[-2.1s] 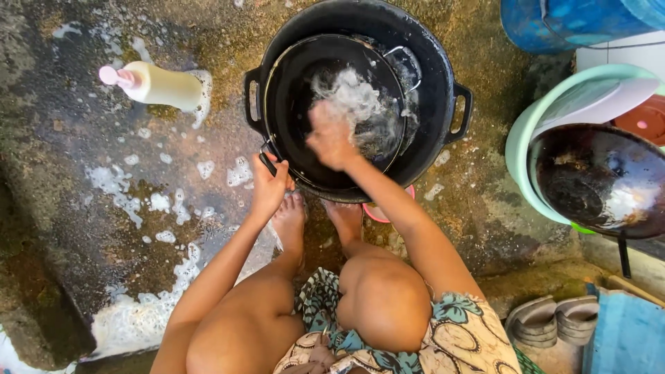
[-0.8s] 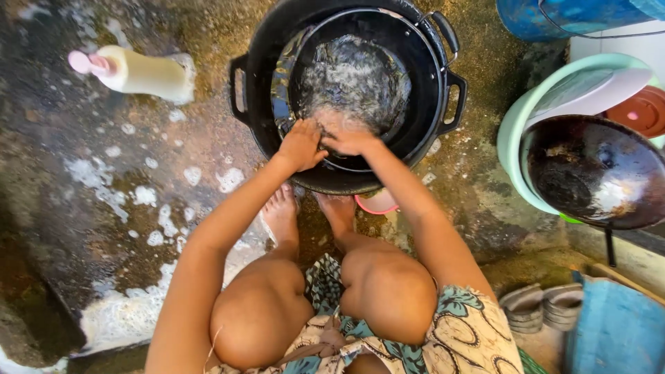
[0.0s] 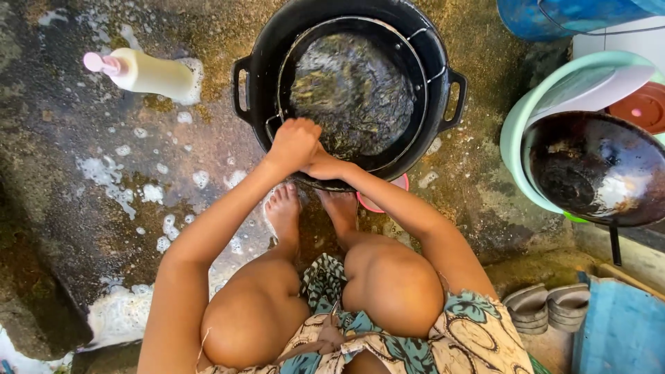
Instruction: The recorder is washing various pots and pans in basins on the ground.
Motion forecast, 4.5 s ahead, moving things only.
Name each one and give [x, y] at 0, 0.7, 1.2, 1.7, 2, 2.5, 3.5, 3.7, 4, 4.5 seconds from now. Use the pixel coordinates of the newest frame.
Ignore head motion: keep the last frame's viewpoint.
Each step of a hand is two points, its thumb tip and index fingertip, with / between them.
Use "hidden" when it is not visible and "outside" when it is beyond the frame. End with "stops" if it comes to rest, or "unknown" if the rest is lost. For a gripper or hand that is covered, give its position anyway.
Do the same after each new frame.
black wok with two metal loop handles: [351, 99] [339, 96] [341, 93] [340, 91] [339, 96] [339, 94] [337, 93] [336, 98] [339, 94] [341, 93]
left hand: [310, 144]/[307, 136] [295, 156]/[286, 162] [296, 163]/[287, 168] [295, 166]/[286, 169] [296, 169]/[288, 168] [298, 171]/[291, 167] stops
right hand: [293, 165]/[292, 139] [304, 161]/[294, 138] [343, 99]/[346, 83] [352, 77]/[350, 47] [294, 103]/[284, 72] [291, 113]/[283, 85] [295, 110]/[284, 78] stops

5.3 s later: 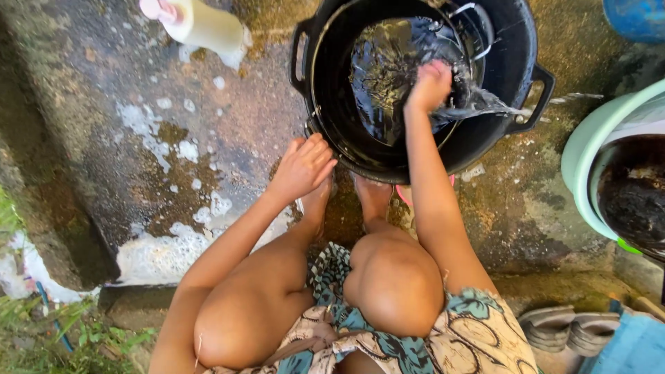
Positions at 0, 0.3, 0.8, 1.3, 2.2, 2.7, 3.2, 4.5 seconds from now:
black wok with two metal loop handles: [389, 78] [394, 89] [392, 87] [389, 90] [385, 92] [389, 89] [397, 82] [375, 133]
left hand: [334, 165]/[328, 156] [335, 168]/[330, 159] [335, 167]/[329, 159] [335, 166]/[329, 158] [333, 155]/[324, 156] [333, 153]/[323, 156] [337, 148]/[325, 153] [353, 148]/[329, 154]
right hand: [419, 67]/[422, 56] [328, 71]/[325, 67] [378, 81]/[385, 57] [411, 73]/[401, 53] [338, 138]/[341, 145] [343, 117]/[335, 91] [346, 101]/[342, 74] [355, 174]/[370, 172]

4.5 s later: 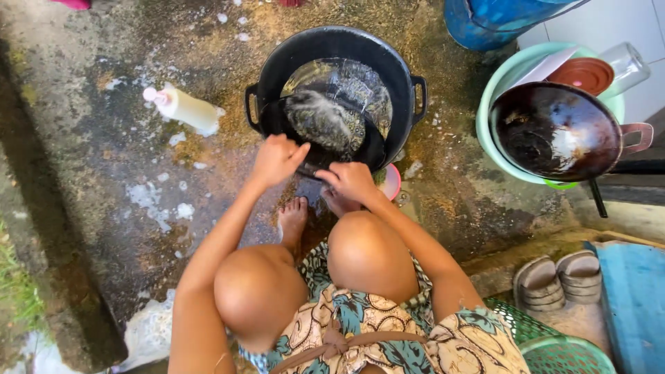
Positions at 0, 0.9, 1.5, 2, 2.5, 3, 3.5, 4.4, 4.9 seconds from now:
black wok with two metal loop handles: [322, 135] [330, 109] [325, 91] [331, 101] [326, 113] [310, 124] [307, 109] [310, 97] [325, 93]
large black plastic basin with handles: [336, 101] [336, 101] [336, 101] [336, 101] [336, 101] [321, 100] [315, 97] [315, 84] [329, 79]
left hand: [309, 150]/[294, 161] [298, 152]/[285, 145] [290, 168]/[280, 149] [305, 162]/[298, 137] [326, 147]/[315, 136] [310, 139]/[297, 131] [295, 160]/[288, 135] [308, 156]/[295, 139] [290, 132]/[290, 121]
right hand: [319, 176]/[333, 176] [318, 158]/[317, 150] [335, 120]/[331, 99] [335, 123]/[345, 103] [327, 160]/[337, 157] [334, 181]/[336, 157] [329, 173]/[332, 160] [326, 161]/[329, 147] [312, 161]/[321, 151]

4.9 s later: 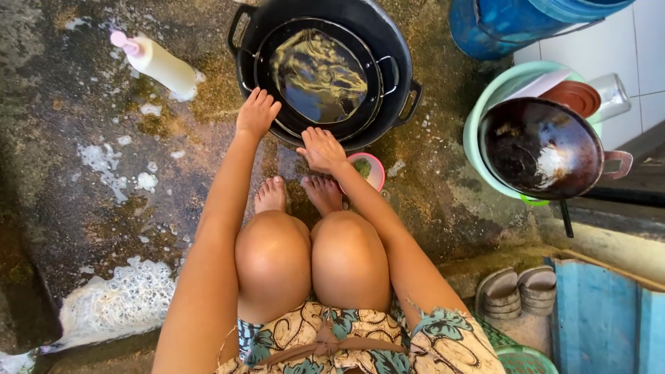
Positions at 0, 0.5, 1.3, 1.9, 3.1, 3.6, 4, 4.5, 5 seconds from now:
large black plastic basin with handles: [324, 64] [323, 70] [324, 75] [323, 73] [324, 78] [325, 78] [315, 75] stops
left hand: [272, 114]/[274, 103] [278, 153]/[276, 111] [293, 155]/[280, 118] [293, 156]/[281, 119] [291, 157]/[281, 120] [286, 155]/[283, 119] [286, 155]/[288, 126] [305, 138]/[293, 108] [305, 137]/[303, 115]
right hand: [297, 150]/[307, 140] [293, 152]/[304, 136] [293, 152]/[305, 135] [291, 155]/[305, 136] [290, 157]/[305, 136] [292, 157]/[306, 131] [301, 143]/[301, 128] [321, 131]/[324, 115] [323, 126]/[331, 104]

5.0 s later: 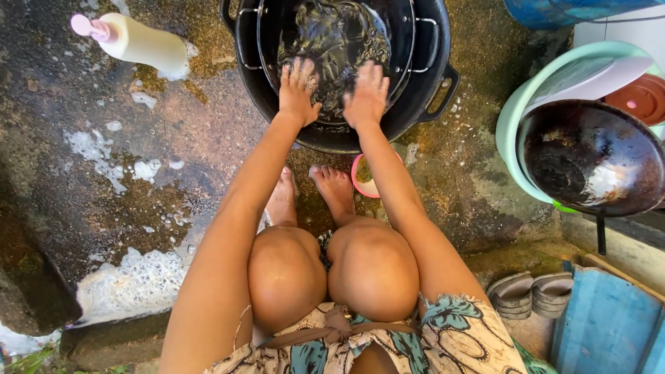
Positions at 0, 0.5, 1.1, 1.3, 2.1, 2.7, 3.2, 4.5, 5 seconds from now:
black wok with two metal loop handles: [336, 52] [335, 53] [334, 58] [334, 59] [331, 55] [337, 150] [358, 30] [351, 19] [308, 52]
left hand: [322, 108]/[321, 81] [318, 106]/[311, 73] [316, 108]/[309, 74] [317, 108]/[310, 76] [328, 130]/[303, 101] [324, 161]/[282, 147] [338, 107]/[331, 78] [267, 46]/[261, 14] [245, 79]/[253, 69]
right hand: [344, 96]/[354, 70] [343, 102]/[355, 75] [342, 103]/[354, 76] [342, 104]/[354, 78] [347, 111]/[357, 103] [378, 135]/[392, 150] [357, 106]/[360, 81] [342, 87]/[330, 62] [313, 148]/[312, 128]

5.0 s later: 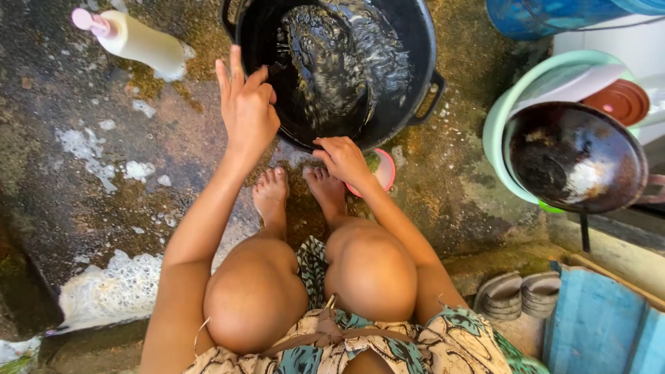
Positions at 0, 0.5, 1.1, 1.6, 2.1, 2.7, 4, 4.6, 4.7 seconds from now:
black wok with two metal loop handles: [312, 78] [335, 153] [188, 239] [219, 171] [263, 142] [287, 134] [277, 156] [281, 144] [279, 146]
large black plastic basin with handles: [335, 57] [335, 57] [335, 57] [350, 58] [385, 27] [372, 37] stops
green and yellow sponge: [372, 162] [372, 162] [372, 162] [372, 162] [372, 162] [372, 162] [372, 162] [372, 177] [353, 168]
left hand: [254, 101]/[262, 93] [312, 120]/[298, 93] [57, 234]/[117, 240] [106, 193]/[163, 194] [176, 158]/[220, 156] [203, 130]/[234, 143] [205, 152]/[231, 162] [216, 149]/[232, 163] [208, 155]/[218, 153]
right hand: [315, 164]/[314, 146] [405, 132]/[410, 136] [302, 155]/[302, 120] [330, 127]/[298, 115] [367, 86]/[333, 58] [383, 207]/[385, 208] [367, 187]/[376, 182] [381, 168]/[382, 164] [362, 159]/[363, 152]

